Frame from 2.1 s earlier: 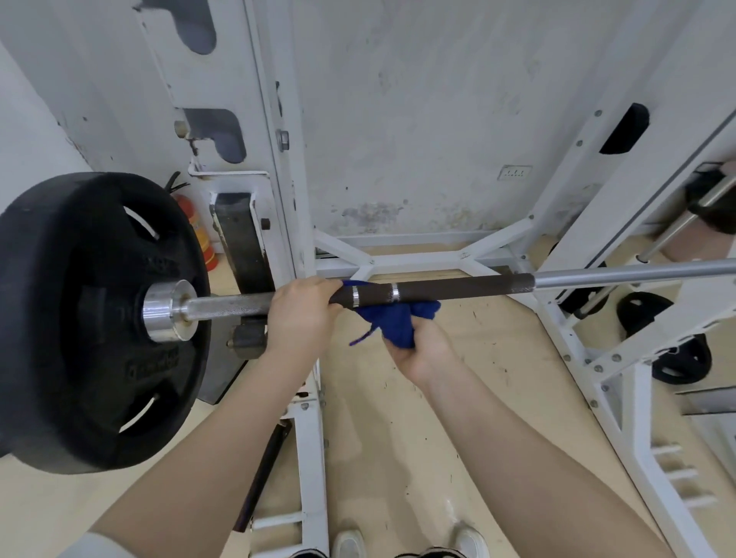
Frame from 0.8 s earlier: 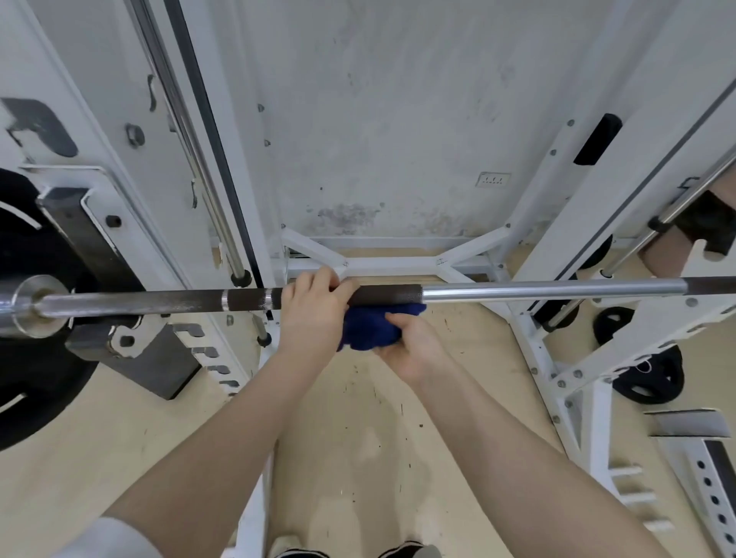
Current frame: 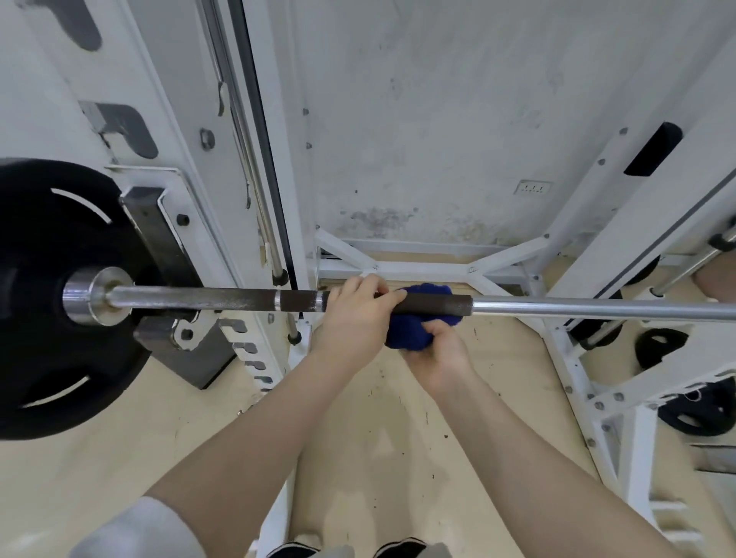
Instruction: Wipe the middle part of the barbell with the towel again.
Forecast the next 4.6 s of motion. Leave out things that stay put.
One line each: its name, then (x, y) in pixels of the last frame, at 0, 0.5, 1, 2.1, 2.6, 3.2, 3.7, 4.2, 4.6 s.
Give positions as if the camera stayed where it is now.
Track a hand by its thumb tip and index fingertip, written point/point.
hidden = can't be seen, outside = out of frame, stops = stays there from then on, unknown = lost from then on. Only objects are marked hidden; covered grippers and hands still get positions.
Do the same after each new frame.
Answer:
blue towel: (414, 322) (354, 317) (271, 324) (395, 337) (415, 305) (382, 302) (442, 367) outside outside
left hand: (379, 321)/(399, 300) (264, 306)/(265, 287) (244, 296)/(254, 291) (318, 317)/(335, 294) (319, 308)/(324, 281) (305, 301)/(312, 274) (439, 317)/(458, 312) outside/(704, 460) outside
right hand: (414, 331)/(406, 305) (352, 338)/(352, 301) (275, 338)/(268, 309) (433, 319)/(422, 320) (416, 305)/(420, 292) (385, 295)/(398, 289) (466, 324)/(458, 308) outside outside

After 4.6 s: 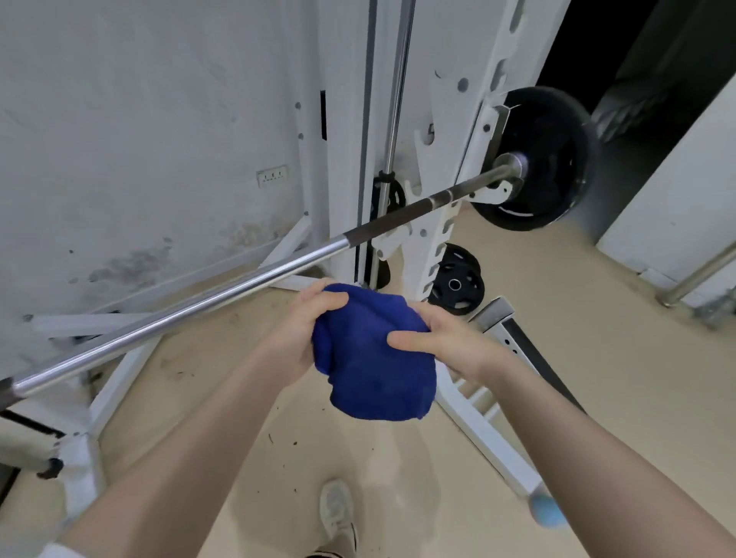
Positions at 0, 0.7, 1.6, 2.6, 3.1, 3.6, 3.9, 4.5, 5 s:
blue towel: (373, 352) (369, 237) (444, 205) (456, 194) (434, 206) (393, 236) (376, 224) (368, 246) (388, 233)
left hand: (350, 297)/(357, 295) (338, 254)/(339, 254) (389, 225)/(383, 206) (410, 210)/(405, 197) (408, 206)/(398, 189) (361, 237)/(346, 227) (339, 245)/(329, 244) stops
right hand: (385, 337)/(371, 322) (348, 247)/(342, 243) (417, 201)/(420, 204) (422, 200)/(424, 203) (409, 197)/(417, 206) (372, 206)/(379, 217) (330, 226)/(345, 242) (357, 213)/(368, 226) (384, 201)/(394, 216)

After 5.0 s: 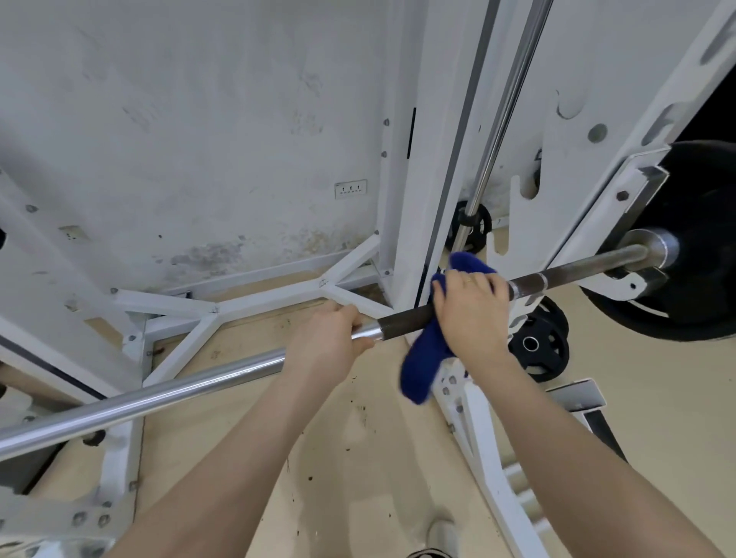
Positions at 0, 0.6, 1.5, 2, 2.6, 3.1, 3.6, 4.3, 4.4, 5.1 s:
blue towel: (442, 322) (556, 270) (543, 275) (564, 341) (509, 310) (509, 309) (466, 317) (404, 346) (418, 339) (382, 347)
left hand: (372, 331)/(358, 321) (438, 304)/(421, 288) (462, 303)/(454, 289) (461, 302)/(453, 288) (461, 302)/(452, 288) (463, 302)/(453, 286) (415, 302)/(418, 286) (376, 319)/(382, 318) (379, 320)/(373, 315) (374, 320)/(370, 316)
right hand: (445, 280)/(455, 301) (513, 259)/(513, 282) (493, 275)/(498, 286) (594, 287)/(572, 296) (533, 294)/(531, 284) (533, 292)/(524, 281) (481, 302)/(477, 302) (441, 317)/(428, 318) (444, 317)/(434, 319) (414, 324)/(401, 323)

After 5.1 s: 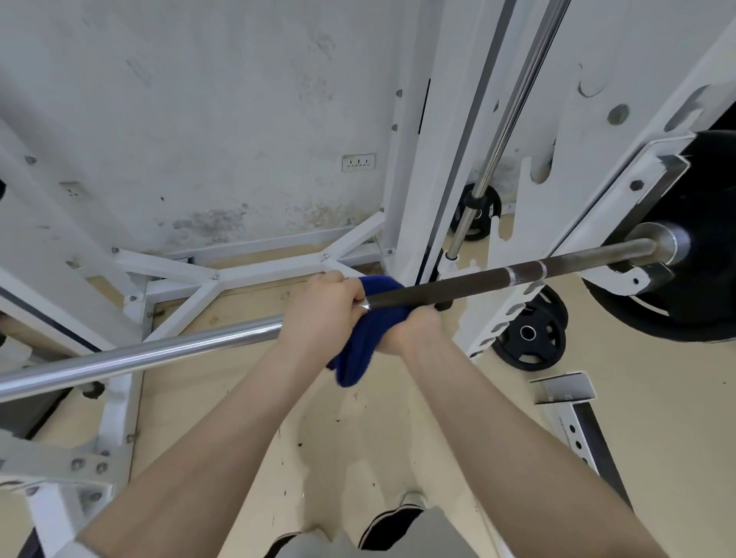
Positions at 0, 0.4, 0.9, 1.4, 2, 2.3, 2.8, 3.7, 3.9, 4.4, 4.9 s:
blue towel: (370, 324) (408, 314) (466, 310) (475, 324) (514, 358) (501, 353) (438, 380) outside outside (386, 551) outside
left hand: (363, 296)/(360, 292) (378, 291)/(382, 292) (461, 281)/(449, 269) (456, 281)/(446, 269) (510, 340)/(510, 320) (467, 330)/(477, 348) (398, 345)/(416, 357) (325, 529)/(325, 548) (309, 542)/outside (295, 517)/(328, 522) outside
right hand: (405, 304)/(392, 302) (446, 292)/(434, 285) (498, 289)/(490, 284) (514, 280)/(493, 284) (508, 315)/(488, 293) (516, 298)/(505, 317) (491, 341)/(501, 333) (314, 524)/(304, 527) (332, 526)/(337, 523) (439, 478)/(438, 488) (435, 510)/(409, 519)

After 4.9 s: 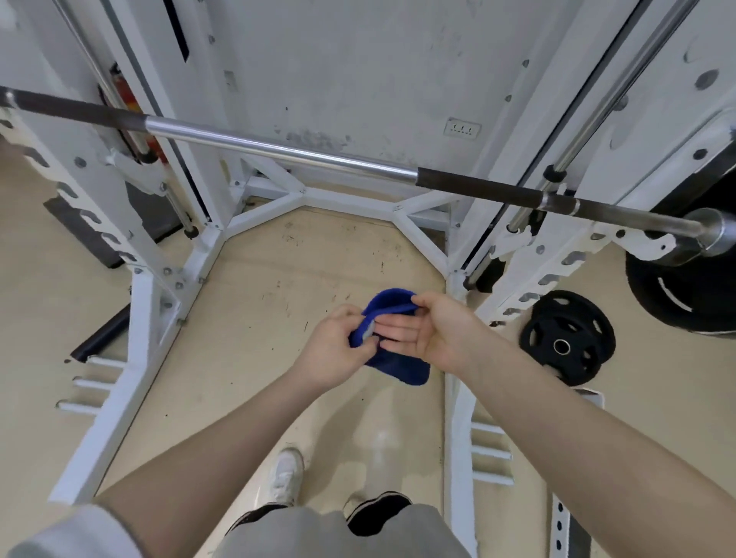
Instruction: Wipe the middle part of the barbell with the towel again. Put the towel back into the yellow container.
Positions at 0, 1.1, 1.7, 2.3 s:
blue towel: (393, 336) outside outside outside
left hand: (372, 340)/(372, 345) outside outside outside
right hand: (407, 303)/(387, 307) (93, 519)/(67, 542) outside outside

